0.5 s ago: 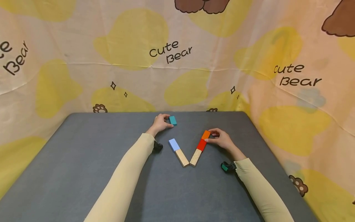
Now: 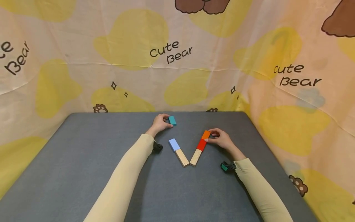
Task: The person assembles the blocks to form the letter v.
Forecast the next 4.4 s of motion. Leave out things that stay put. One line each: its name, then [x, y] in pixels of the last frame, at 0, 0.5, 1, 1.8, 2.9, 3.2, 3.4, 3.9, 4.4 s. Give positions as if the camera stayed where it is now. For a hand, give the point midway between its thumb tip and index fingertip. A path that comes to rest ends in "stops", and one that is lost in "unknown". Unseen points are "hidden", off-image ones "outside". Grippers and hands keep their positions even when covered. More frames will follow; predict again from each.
teal block: [172, 120] [171, 121] [169, 122] [168, 124] [169, 127] [169, 129] stops
left hand: [169, 121] [167, 122] [165, 122] [165, 125] [166, 128] [165, 130] stops

